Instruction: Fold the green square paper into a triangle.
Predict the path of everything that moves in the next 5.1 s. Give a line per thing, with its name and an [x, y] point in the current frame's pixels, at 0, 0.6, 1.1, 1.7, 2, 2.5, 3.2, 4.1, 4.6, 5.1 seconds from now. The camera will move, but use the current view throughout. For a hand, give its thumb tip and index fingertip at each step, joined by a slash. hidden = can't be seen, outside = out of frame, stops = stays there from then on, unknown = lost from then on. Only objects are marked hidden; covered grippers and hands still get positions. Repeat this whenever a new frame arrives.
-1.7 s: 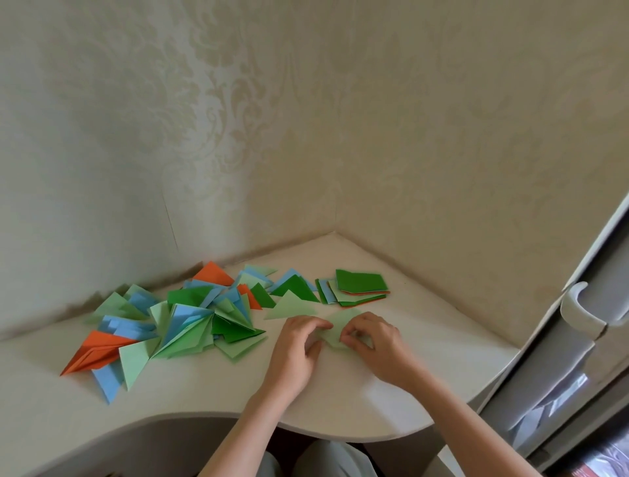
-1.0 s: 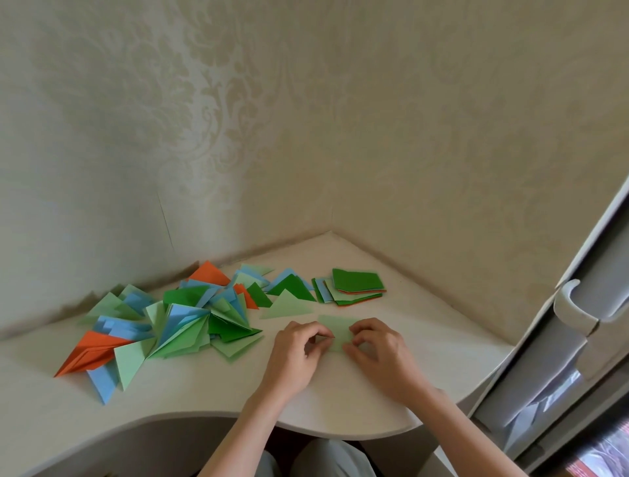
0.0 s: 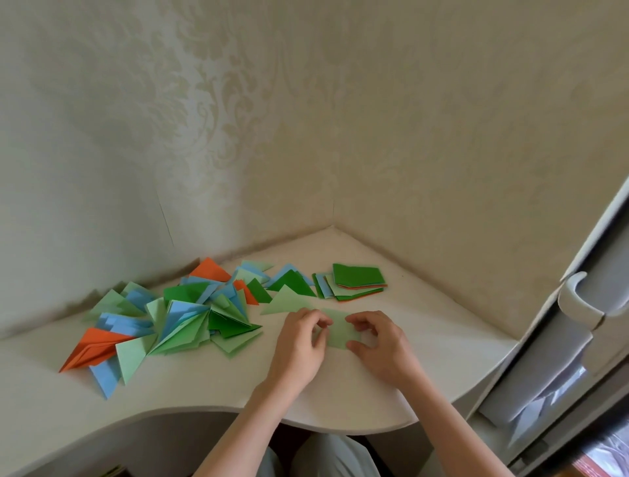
light green paper: [339, 329] [331, 333] [310, 332] [308, 321] [308, 329] [310, 327] [298, 315] [298, 302] [293, 303] [293, 303]
dark green paper: [358, 275] [358, 275] [358, 275] [358, 275] [358, 275] [358, 275] [357, 273] [356, 284] [339, 322] [341, 325]
left hand: [325, 328]/[331, 322] [333, 351]/[325, 323] [286, 335]/[294, 326] [306, 325]/[299, 311] [287, 328]/[290, 317] [310, 328]/[294, 315] [287, 303]/[285, 294] [287, 306]/[288, 304] [316, 333]/[321, 316] [330, 338]/[331, 323]
right hand: [349, 344]/[349, 320] [379, 351]/[345, 310] [321, 341]/[314, 311] [311, 326]/[317, 311] [318, 331]/[322, 308] [324, 332]/[324, 315] [343, 291]/[342, 284] [348, 288]/[351, 294] [337, 342]/[336, 339] [335, 336]/[332, 324]

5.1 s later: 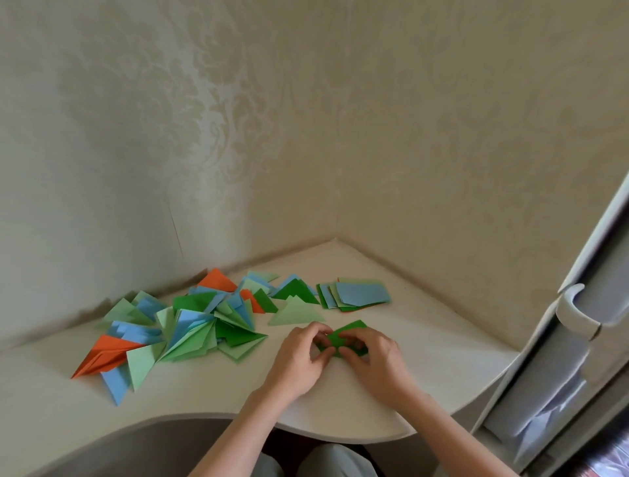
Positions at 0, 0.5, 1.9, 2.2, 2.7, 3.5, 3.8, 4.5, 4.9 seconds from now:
dark green paper: [345, 335] [339, 342] [338, 342] [334, 342] [337, 344] [341, 345] [338, 350] [321, 347] [321, 348]
left hand: [334, 348]/[334, 333] [331, 346]/[335, 332] [329, 350]/[330, 344] [331, 350]/[325, 336] [331, 345]/[324, 330] [348, 355]/[334, 337] [358, 364]/[334, 344] [319, 341]/[307, 344] [312, 342]/[303, 338]
right hand: [339, 346]/[336, 334] [338, 350]/[338, 329] [346, 359]/[343, 353] [336, 348]/[345, 354] [338, 350]/[345, 341] [367, 347]/[355, 322] [368, 363]/[341, 338] [328, 342]/[335, 348] [328, 345]/[340, 337]

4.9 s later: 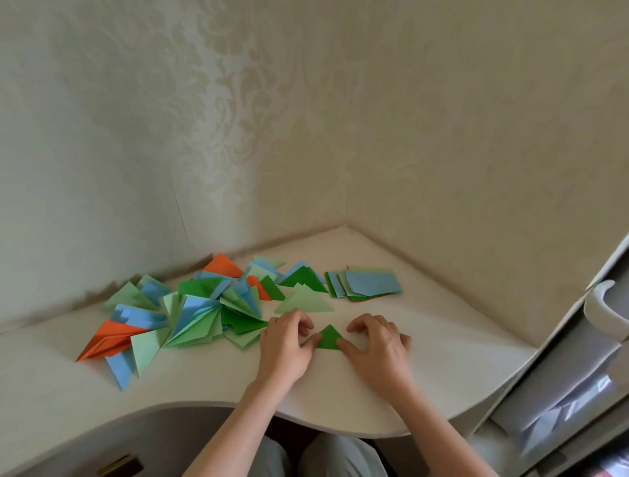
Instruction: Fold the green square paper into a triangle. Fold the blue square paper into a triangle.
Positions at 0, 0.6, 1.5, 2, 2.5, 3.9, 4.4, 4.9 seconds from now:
dark green paper: [329, 338] [330, 337] [311, 313] [313, 307] [314, 301] [308, 301] stops
blue paper: [372, 283] [372, 283] [367, 280] [363, 278] [367, 301] [352, 329] [349, 324] [354, 331]
left hand: [320, 332]/[311, 327] [329, 335]/[322, 321] [304, 309]/[304, 302] [308, 305]/[307, 306] [313, 313]/[317, 302] [324, 333]/[339, 323] [333, 335]/[340, 329] [346, 338]/[348, 336]
right hand: [337, 336]/[350, 328] [351, 336]/[347, 329] [366, 299]/[368, 283] [368, 288]/[364, 295] [373, 320]/[372, 320] [354, 341]/[352, 330] [351, 335]/[357, 332] [358, 344]/[359, 343]

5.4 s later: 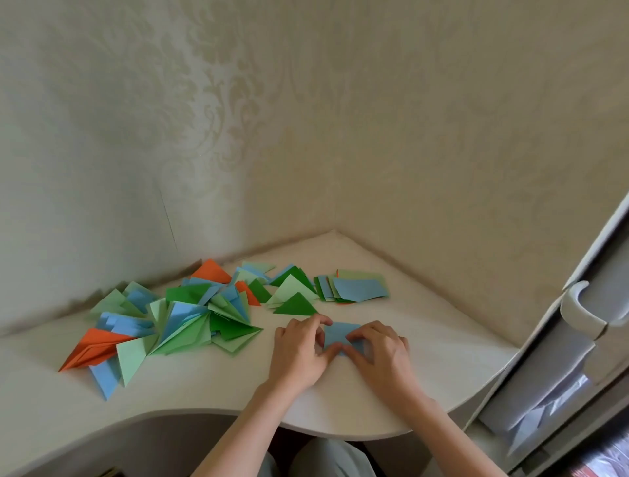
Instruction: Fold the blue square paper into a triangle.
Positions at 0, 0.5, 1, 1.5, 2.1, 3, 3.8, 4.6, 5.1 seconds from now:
blue paper: [341, 334] [341, 339] [341, 344] [317, 341] [313, 335] [316, 339] [299, 310] [299, 309] [293, 309]
blue paper: [360, 288] [360, 288] [360, 288] [360, 288] [360, 288] [360, 288] [352, 288] [351, 312] [341, 336]
light green paper: hidden hidden hidden hidden hidden hidden hidden [346, 304] [358, 308]
left hand: [344, 339]/[332, 321] [324, 339]/[331, 328] [359, 362]/[339, 330] [308, 349]/[309, 344] [314, 332]/[306, 322] [315, 332]/[303, 314] [292, 306]/[288, 301] [309, 317]/[288, 313] [322, 347]/[328, 325]
right hand: [343, 342]/[348, 340] [351, 348]/[348, 330] [387, 352]/[357, 317] [330, 345]/[324, 337] [319, 335]/[324, 326] [332, 341]/[330, 324] [349, 298]/[355, 283] [350, 326]/[352, 325] [337, 352]/[339, 351]

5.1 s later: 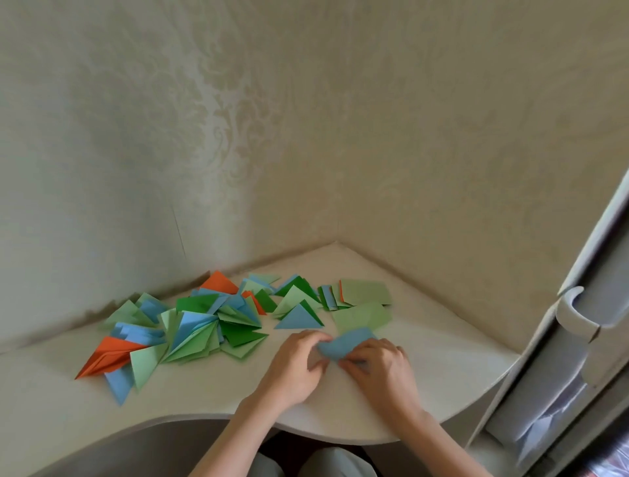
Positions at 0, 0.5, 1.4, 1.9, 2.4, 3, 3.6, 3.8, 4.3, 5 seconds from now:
blue paper: [344, 343] [345, 341] [345, 342] [335, 339] [340, 341] [335, 339] [338, 343] [340, 345] [336, 353] [309, 345]
left hand: [326, 355]/[332, 333] [341, 344]/[339, 336] [325, 349]/[337, 337] [323, 353]/[334, 337] [324, 351]/[331, 345] [337, 341]/[328, 326] [324, 343]/[329, 329] [324, 343]/[333, 328] [349, 361]/[335, 331] [298, 349]/[303, 333]
right hand: [341, 359]/[342, 358] [338, 351]/[344, 342] [338, 351]/[345, 349] [340, 338]/[340, 345] [341, 364]/[342, 353] [342, 348]/[344, 344] [350, 357]/[346, 333] [350, 356]/[346, 334] [393, 369]/[357, 333] [317, 346]/[318, 333]

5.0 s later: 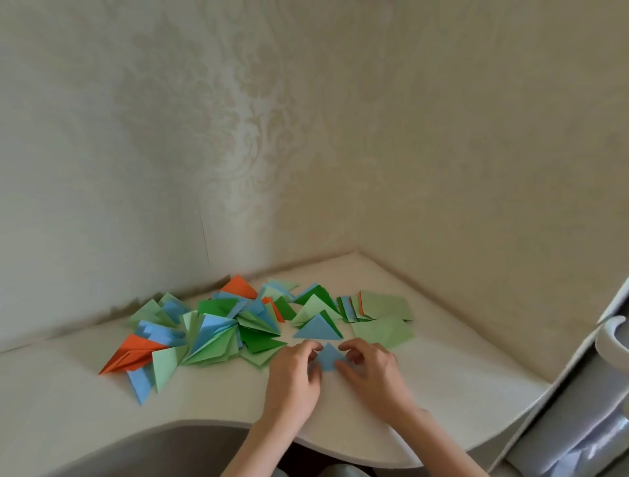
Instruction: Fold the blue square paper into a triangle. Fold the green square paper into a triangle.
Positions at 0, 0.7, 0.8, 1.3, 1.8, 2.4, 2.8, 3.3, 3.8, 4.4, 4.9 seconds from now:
blue paper: [329, 357] [326, 360] [327, 361] [330, 360] [325, 357] [323, 332] [316, 320] [308, 334] stops
light green paper: [383, 331] [383, 331] [383, 331] [383, 331] [377, 336] [376, 336] [377, 335] [368, 350] [364, 348] stops
left hand: [317, 360]/[323, 344] [316, 356]/[316, 342] [311, 359]/[315, 345] [329, 350]/[319, 335] [317, 352]/[318, 328] [315, 327]/[320, 325] [309, 325]/[314, 322] [348, 362]/[355, 344] [355, 353]/[356, 340] [336, 355]/[351, 343] [341, 360]/[353, 343]
right hand: [336, 358]/[338, 345] [336, 359]/[343, 342] [343, 362]/[345, 346] [345, 360]/[344, 351] [375, 345]/[375, 325] [368, 347]/[371, 345] [370, 349]/[370, 349] [357, 365]/[354, 364] [357, 361]/[360, 350] [369, 366]/[363, 354] [371, 351]/[373, 357]

